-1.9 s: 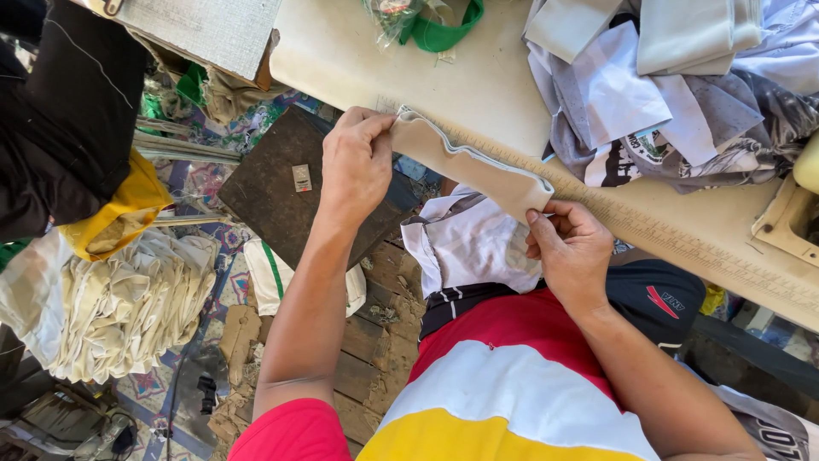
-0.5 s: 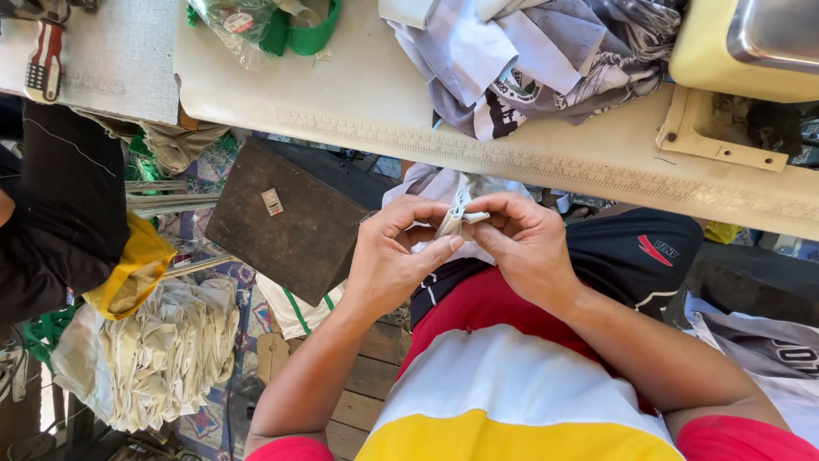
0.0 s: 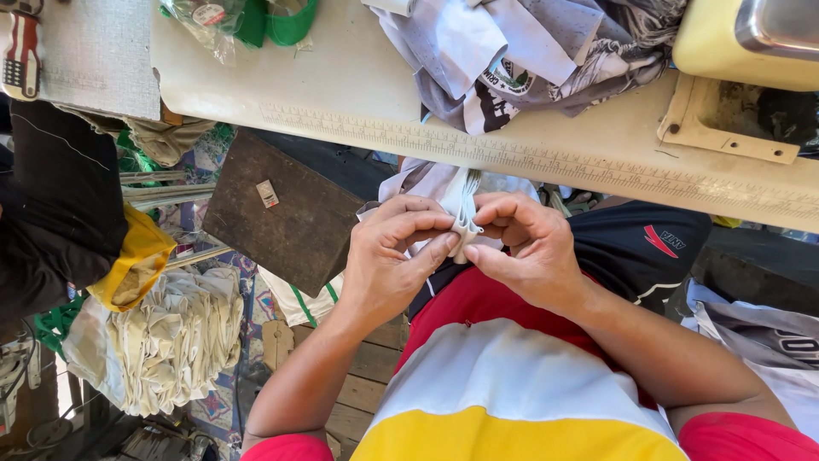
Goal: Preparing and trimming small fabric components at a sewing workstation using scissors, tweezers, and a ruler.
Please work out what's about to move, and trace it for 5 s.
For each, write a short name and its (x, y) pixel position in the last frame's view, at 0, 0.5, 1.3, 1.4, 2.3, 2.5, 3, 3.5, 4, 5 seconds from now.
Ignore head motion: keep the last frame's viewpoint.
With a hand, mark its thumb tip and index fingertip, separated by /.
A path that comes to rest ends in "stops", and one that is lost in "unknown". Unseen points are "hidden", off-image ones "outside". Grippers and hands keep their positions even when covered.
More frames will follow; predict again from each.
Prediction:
folded off-white fabric strip: (463, 215) (460, 211) (447, 187) (442, 198) (458, 250) (446, 247) (440, 243) (444, 202) (380, 230) (353, 368)
left hand: (454, 236)/(453, 216) (456, 240)/(451, 220) (325, 219)/(325, 217) (322, 241)/(324, 235) (419, 221)/(426, 207) (427, 221)/(428, 208) (431, 220)/(428, 179) (399, 167)/(402, 49) (345, 198)/outside outside
right hand: (470, 246)/(481, 223) (470, 238)/(476, 230) (563, 231)/(577, 208) (552, 232)/(565, 205) (481, 242)/(481, 214) (464, 235)/(462, 212) (462, 187)/(465, 173) (441, 193)/(450, 159) (434, 226)/(409, 143) (382, 188)/(388, 164)

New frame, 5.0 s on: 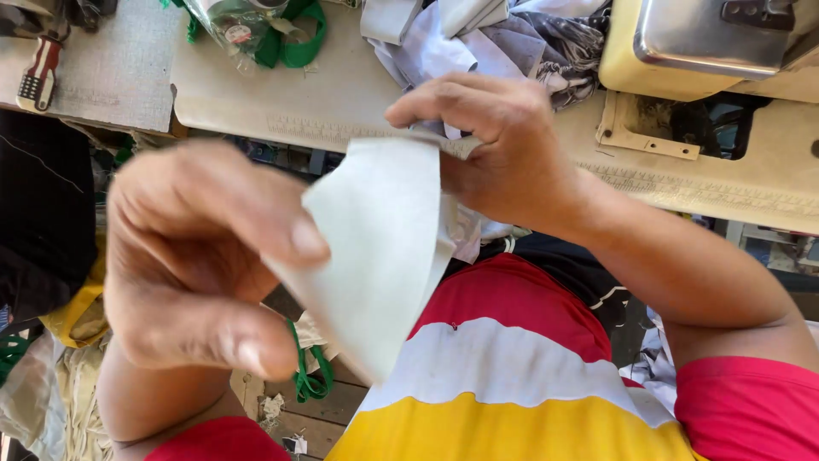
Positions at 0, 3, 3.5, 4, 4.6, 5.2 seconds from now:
folded off-white fabric strip: (380, 237) (359, 226) (341, 278) (292, 248) (358, 167) (362, 149)
left hand: (277, 363)/(300, 241) (320, 267)/(249, 269) unknown
right hand: (392, 138)/(398, 119) (423, 265)/(412, 258) (408, 269)/(398, 251) (431, 262)/(427, 253) (443, 183)/(447, 178) (448, 168)/(457, 153)

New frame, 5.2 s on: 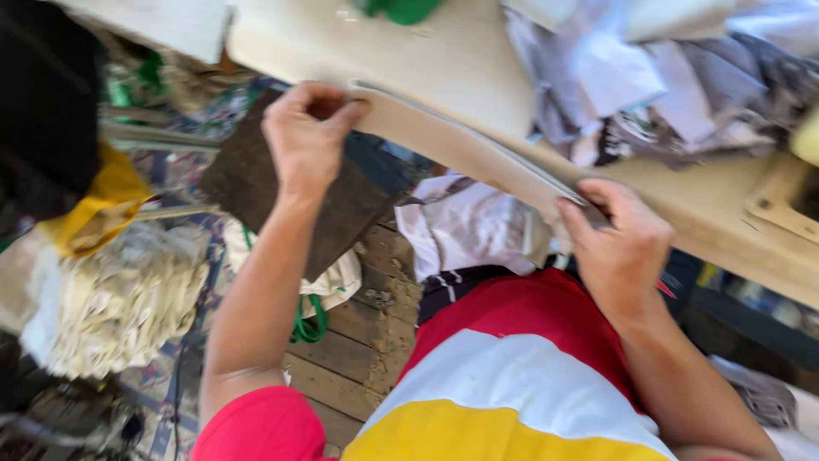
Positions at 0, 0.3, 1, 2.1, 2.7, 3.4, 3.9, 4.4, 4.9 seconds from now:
folded off-white fabric strip: (467, 151) (471, 148) (464, 147) (658, 337) (742, 331) (801, 335) (781, 343) (782, 342) (808, 355)
large metal scissors: hidden hidden hidden hidden hidden (699, 453) (738, 421) (737, 411) (732, 418)
left hand: (368, 103)/(350, 97) (369, 102)/(350, 104) (375, 102)/(346, 96) (648, 326)/(629, 318) (762, 325)/(749, 312) outside/(812, 314) (817, 335)/(782, 332) (809, 334)/(782, 286) outside
right hand: (565, 200)/(584, 188) (573, 206)/(596, 185) (576, 201)/(601, 177) (677, 335)/(690, 305) unknown

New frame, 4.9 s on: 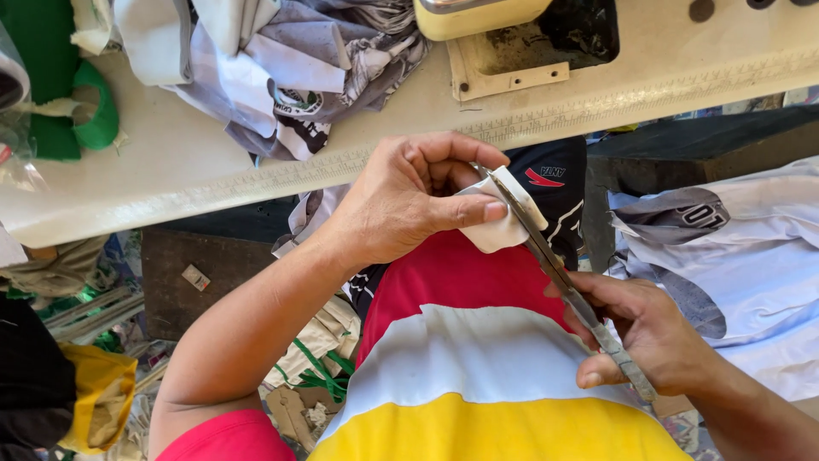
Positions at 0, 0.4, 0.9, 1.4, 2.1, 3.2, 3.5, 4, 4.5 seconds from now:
folded off-white fabric strip: (502, 215) (482, 217) (479, 229) (459, 240) (441, 237) (409, 227) (399, 229) (399, 221) (387, 222)
large metal scissors: (563, 282) (578, 295) (571, 281) (563, 298) (562, 281) (515, 249) (500, 241) (494, 232) (484, 219)
left hand: (501, 213)/(507, 168) (490, 212)/(497, 134) (486, 224)/(503, 168) (460, 245)/(458, 237) (460, 236)/(438, 233) (429, 226)/(428, 219) (419, 221)/(424, 215) (417, 211)/(417, 204) (396, 210)/(419, 202)
right hand: (581, 377)/(548, 286) (579, 376)/(542, 275) (567, 373)/(555, 296) (582, 389)/(538, 298) (556, 369)/(534, 285) (527, 348)/(485, 250) (512, 339)/(485, 256) (510, 337)/(476, 246) (498, 323)/(475, 235)

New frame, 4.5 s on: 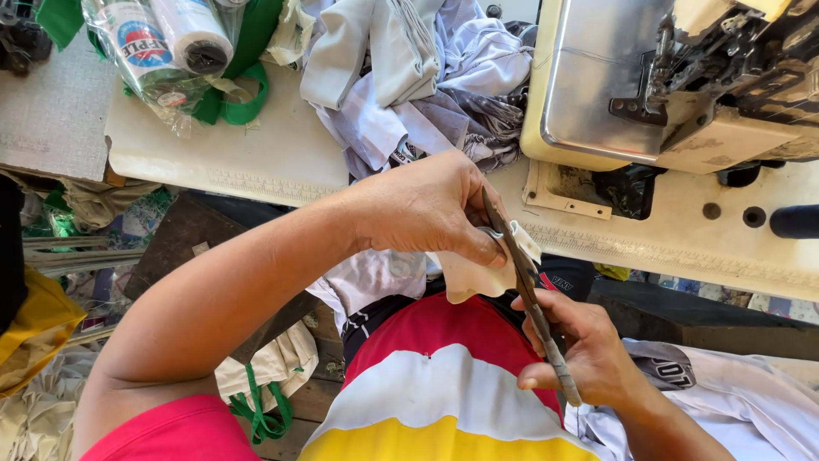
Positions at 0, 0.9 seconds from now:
folded off-white fabric strip: (484, 266) (467, 263)
left hand: (498, 260)/(511, 262) (489, 255)/(486, 256)
right hand: (523, 385)/(514, 309) (511, 381)/(502, 294)

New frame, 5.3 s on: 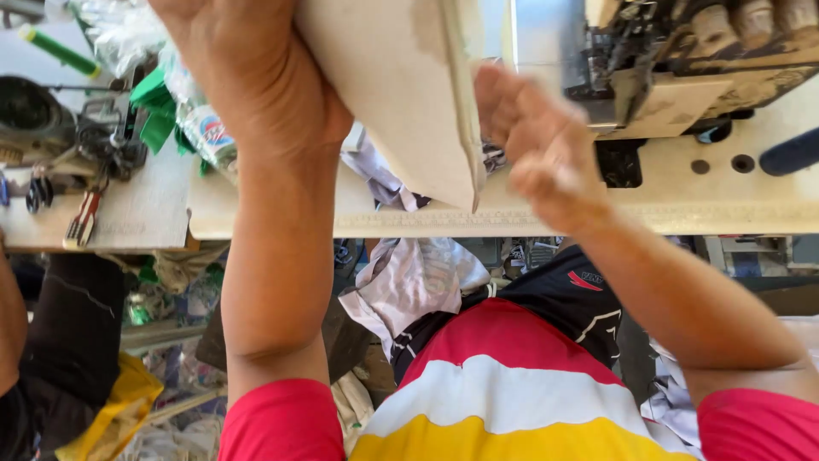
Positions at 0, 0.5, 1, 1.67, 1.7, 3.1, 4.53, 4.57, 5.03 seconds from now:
folded off-white fabric strip: hidden (408, 119) (424, 126) (419, 200) (419, 202) (485, 263) (434, 225) (432, 223) (438, 220)
right hand: (501, 168)/(482, 73) (436, 206)/(418, 185) (445, 205)/(432, 201) (410, 293)/(397, 284) (406, 298)/(392, 285) (495, 265)/(520, 266) unknown

